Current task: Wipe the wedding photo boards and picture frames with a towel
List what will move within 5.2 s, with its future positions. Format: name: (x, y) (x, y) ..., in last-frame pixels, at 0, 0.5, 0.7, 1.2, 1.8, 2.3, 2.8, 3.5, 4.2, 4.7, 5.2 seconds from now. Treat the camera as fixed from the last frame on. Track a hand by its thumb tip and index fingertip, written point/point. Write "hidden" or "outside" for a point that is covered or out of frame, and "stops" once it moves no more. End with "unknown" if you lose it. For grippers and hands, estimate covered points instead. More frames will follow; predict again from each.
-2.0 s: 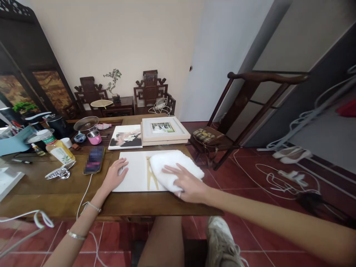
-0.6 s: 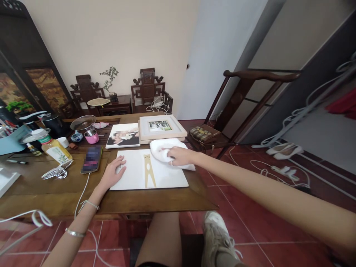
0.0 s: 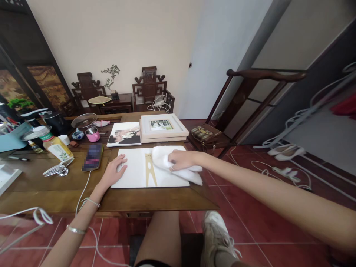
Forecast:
white towel: (173, 162) (181, 180) (177, 165) (161, 175) (164, 158) (155, 153) (144, 171) (143, 175) (142, 175) (132, 152) (162, 152)
left hand: (127, 166)/(128, 162) (127, 165)/(128, 162) (127, 165)/(128, 162) (127, 166)/(128, 162) (127, 165)/(128, 162) (127, 165)/(128, 161) (124, 164)/(129, 158) (123, 164)/(127, 156) (121, 161)/(123, 151) (127, 166)/(132, 162) (126, 166)/(129, 157)
right hand: (173, 170)/(174, 168) (180, 196)/(180, 194) (172, 176)/(168, 172) (162, 199)/(153, 195) (159, 173)/(153, 170) (150, 165)/(144, 162) (140, 194)/(132, 188) (136, 199)/(130, 190) (141, 196)/(134, 195) (122, 153)/(119, 153) (156, 152)/(153, 153)

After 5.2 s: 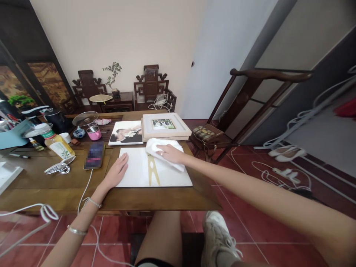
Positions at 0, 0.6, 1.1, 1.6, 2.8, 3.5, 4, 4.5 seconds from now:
white towel: (165, 151) (173, 167) (172, 155) (168, 159) (151, 167) (146, 160) (146, 154) (146, 174)
right hand: (158, 151)/(155, 152) (178, 187)/(174, 189) (168, 167)/(164, 167) (164, 168)/(162, 170) (141, 179)/(137, 177) (137, 176)/(134, 174) (138, 164)/(136, 163) (135, 192)/(133, 189)

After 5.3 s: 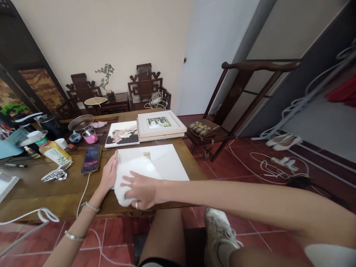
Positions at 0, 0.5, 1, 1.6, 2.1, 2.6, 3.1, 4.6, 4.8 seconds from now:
white towel: (137, 177) (141, 156) (140, 151) (172, 164) (170, 148) (174, 170) (171, 153) (145, 160) (147, 151)
left hand: (117, 160)/(119, 151) (125, 165)/(127, 160) stops
right hand: (133, 201)/(128, 197) (128, 156)/(129, 155) (128, 153)/(127, 150) (172, 182)/(169, 183) (164, 152)/(162, 154) (176, 188)/(175, 191) (168, 153)/(171, 158) (143, 172)/(141, 170) (139, 158)/(138, 158)

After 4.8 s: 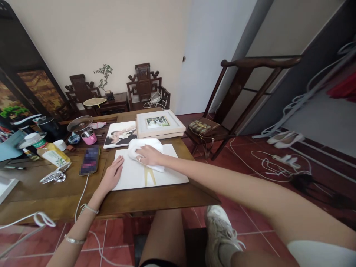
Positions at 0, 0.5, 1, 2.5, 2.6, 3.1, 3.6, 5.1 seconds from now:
white towel: (146, 151) (143, 177) (137, 164) (168, 150) (171, 152) (175, 164) (171, 149) (174, 174)
left hand: (123, 166)/(126, 159) (123, 167)/(127, 159) (118, 162)/(121, 153) (124, 167)/(125, 158) (124, 166)/(125, 158) (125, 167)/(126, 159) stops
right hand: (138, 158)/(137, 158) (133, 196)/(133, 191) (129, 186)/(127, 183) (159, 146)/(162, 152) (164, 150)/(169, 155) (176, 173)/(183, 175) (166, 151)/(172, 154) (178, 192)/(185, 193)

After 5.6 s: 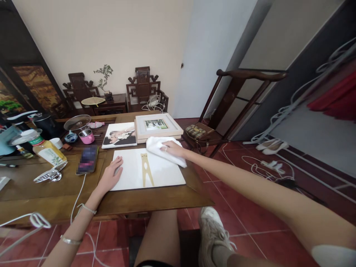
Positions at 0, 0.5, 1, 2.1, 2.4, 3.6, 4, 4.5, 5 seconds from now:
white towel: (165, 149) (169, 173) (161, 152) (162, 154) (161, 154) (143, 177) (144, 161) (141, 175) (129, 155)
right hand: (162, 150)/(166, 153) (173, 190)/(178, 191) (156, 153)/(160, 157) (152, 153)/(154, 155) (150, 153)/(152, 155) (133, 197)/(134, 195) (132, 169)/(134, 168) (130, 191)/(133, 189) (118, 155)/(119, 157)

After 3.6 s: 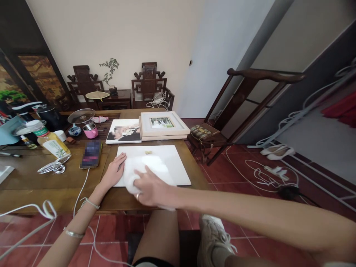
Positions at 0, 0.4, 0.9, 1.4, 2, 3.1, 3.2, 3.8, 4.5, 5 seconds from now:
white towel: (147, 174) (149, 158) (146, 172) (133, 151) (174, 152) (177, 158) (179, 167) (173, 149) (177, 167) (158, 165)
right hand: (137, 194)/(138, 192) (137, 166)/(139, 165) (135, 188)/(137, 186) (122, 150)/(123, 152) (165, 151)/(169, 155) (173, 161)/(177, 165) (176, 173)/(182, 176) (172, 149)/(172, 150) (173, 169)/(176, 171) (153, 172)/(161, 174)

